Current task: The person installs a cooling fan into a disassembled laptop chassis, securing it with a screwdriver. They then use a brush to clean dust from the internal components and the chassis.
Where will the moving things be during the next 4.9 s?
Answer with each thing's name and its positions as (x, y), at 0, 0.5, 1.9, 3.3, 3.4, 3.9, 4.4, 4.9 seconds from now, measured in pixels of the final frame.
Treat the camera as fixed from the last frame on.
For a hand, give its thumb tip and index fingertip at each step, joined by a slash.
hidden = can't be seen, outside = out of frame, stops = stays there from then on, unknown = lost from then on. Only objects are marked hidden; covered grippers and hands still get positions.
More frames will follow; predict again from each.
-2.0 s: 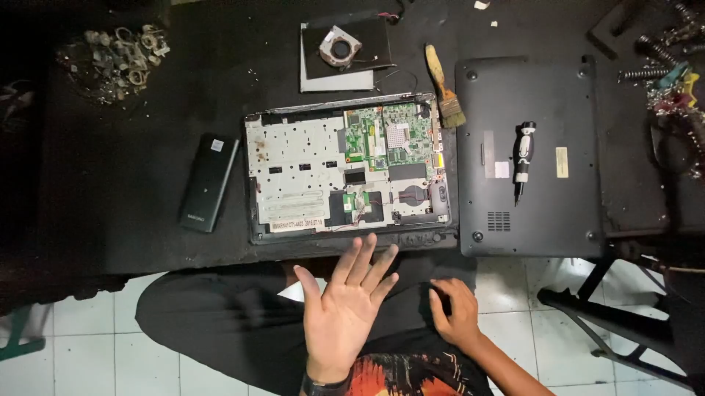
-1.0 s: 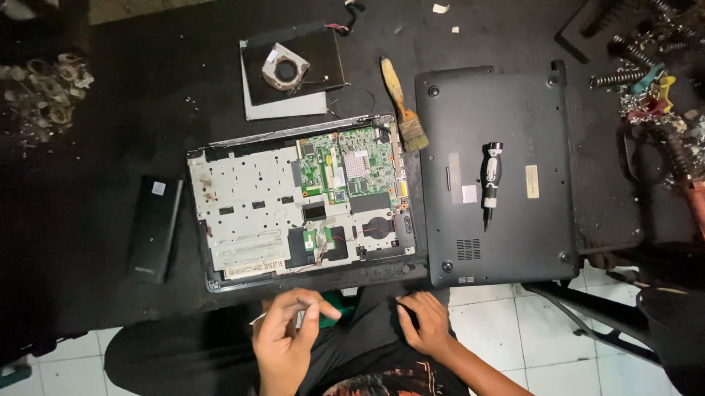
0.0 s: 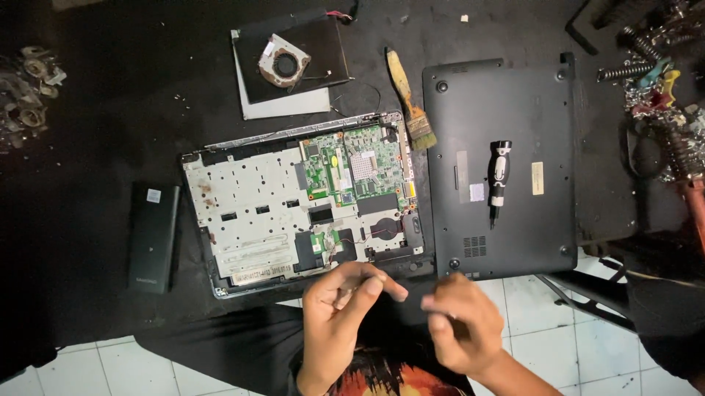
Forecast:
left hand: (379, 279)/(386, 282) (392, 268)/(374, 260) (229, 280)/(228, 269) (300, 224)/(302, 212) (298, 223)/(301, 215) (293, 223)/(295, 216) stops
right hand: (439, 317)/(429, 304) (392, 272)/(395, 267) (512, 231)/(534, 208) (503, 224)/(524, 188) stops

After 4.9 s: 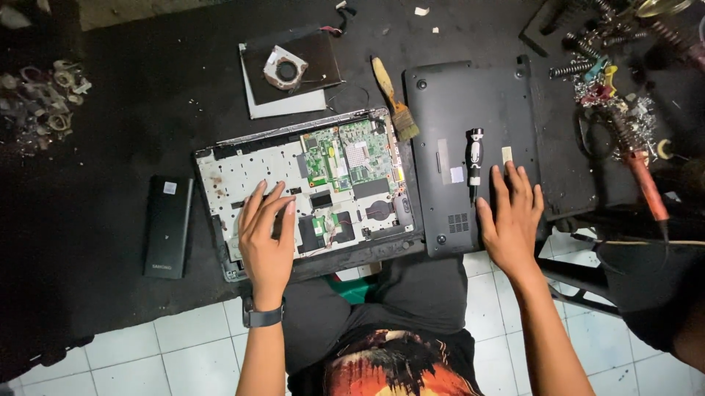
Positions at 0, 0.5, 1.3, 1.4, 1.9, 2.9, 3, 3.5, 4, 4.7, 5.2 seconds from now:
small silver cooling fan: (285, 69) (285, 69) (285, 69) (285, 69) (285, 69) (284, 83) (288, 92) (400, 259) (409, 194) (370, 210) (378, 210)
left hand: (292, 206)/(294, 199) (294, 202)/(298, 196) (293, 202)/(295, 195) (292, 201)/(294, 195) (282, 188)/(281, 174) (298, 105)/(263, 76) (302, 111)/(270, 91) (408, 285)/(380, 251) (365, 226)/(363, 218) (384, 257)/(379, 245) (409, 260)/(394, 234)
right hand: (479, 200)/(492, 169) (479, 201)/(494, 170) (479, 199)/(494, 168) (478, 200)/(493, 167) (483, 200)/(496, 168) (478, 198)/(494, 167) (480, 197)/(495, 167) (455, 262)/(418, 239) (426, 192)/(422, 174) (373, 200)/(362, 194) (383, 202)/(374, 195)

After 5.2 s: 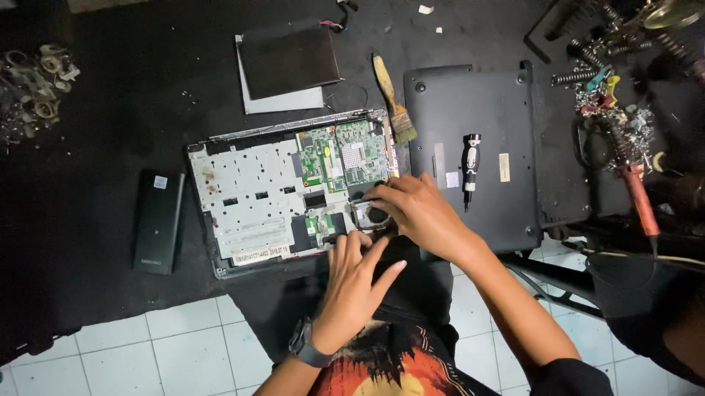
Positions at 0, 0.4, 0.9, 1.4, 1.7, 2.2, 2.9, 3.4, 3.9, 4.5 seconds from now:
left hand: (401, 265)/(387, 238) (401, 268)/(389, 236) (398, 267)/(389, 236) (388, 263)/(383, 225) (377, 223)/(380, 203) (379, 207)/(377, 195) stops
right hand: (378, 205)/(368, 198) (378, 208)/(364, 193) (373, 209)/(362, 195) (421, 184)/(421, 180) (399, 201)/(401, 198) (389, 196)/(393, 196) (388, 191)/(393, 191) (395, 192)/(393, 186) stops

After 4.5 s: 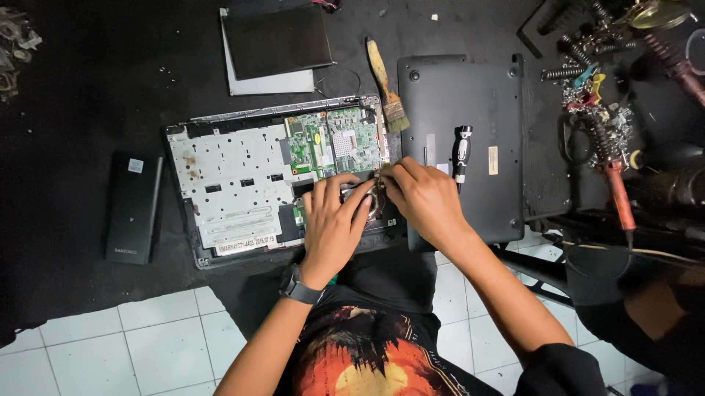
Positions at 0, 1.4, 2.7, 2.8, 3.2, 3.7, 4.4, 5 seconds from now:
right hand: (388, 178)/(391, 179) (403, 175)/(396, 173) (384, 183)/(385, 181) (384, 184)/(385, 182) (385, 183)/(386, 181) (384, 185)/(385, 181) (482, 168)/(480, 163) (473, 159)/(478, 153)

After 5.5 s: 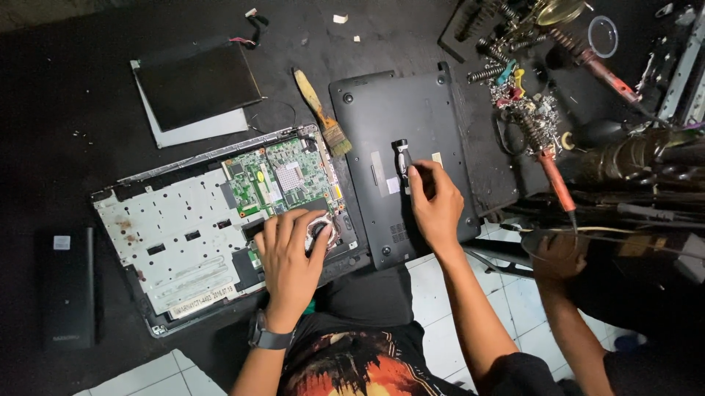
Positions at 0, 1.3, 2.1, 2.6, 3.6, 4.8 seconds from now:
black and white screwdriver: (404, 171) (403, 170) (403, 171) (403, 171) (404, 172) (402, 186)
left hand: (329, 228)/(323, 217) (306, 226)/(318, 212) (315, 226)/(317, 214) (247, 221)/(248, 210) (89, 141)/(78, 147) (255, 306)/(239, 298)
right hand: (413, 168)/(415, 165) (410, 169)/(413, 164) (410, 169)/(414, 163) (398, 177)/(411, 153) (401, 179)/(410, 159) (398, 194)/(443, 141)

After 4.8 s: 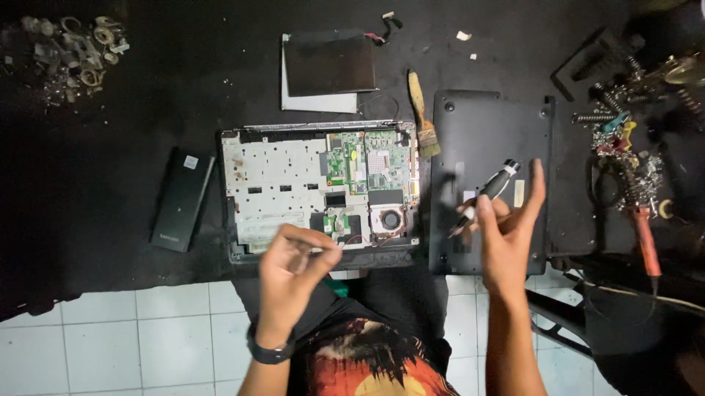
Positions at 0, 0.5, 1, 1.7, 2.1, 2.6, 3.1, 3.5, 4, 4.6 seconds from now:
black and white screwdriver: (487, 195) (441, 308) (428, 299) (414, 299) (448, 279) (447, 268) (457, 238) (436, 236) (427, 238) (422, 236)
tiny screw: (340, 246) (356, 308) (358, 302) (368, 288) (394, 276) (391, 268) hidden hidden hidden hidden
left hand: (334, 255)/(323, 243) (359, 315)/(334, 288) (358, 305)/(331, 281) (361, 291)/(347, 265) (390, 283)/(375, 255) (390, 280)/(379, 250) (383, 222)/(384, 200) stops
right hand: (481, 201)/(540, 164) (422, 307)/(500, 325) (404, 303)/(466, 317) (458, 316)/(385, 280) (422, 295)/(492, 290) (418, 269)/(481, 281) (436, 242)/(494, 229) (418, 237)/(460, 234) (411, 237)/(447, 236) (411, 241)/(437, 233)

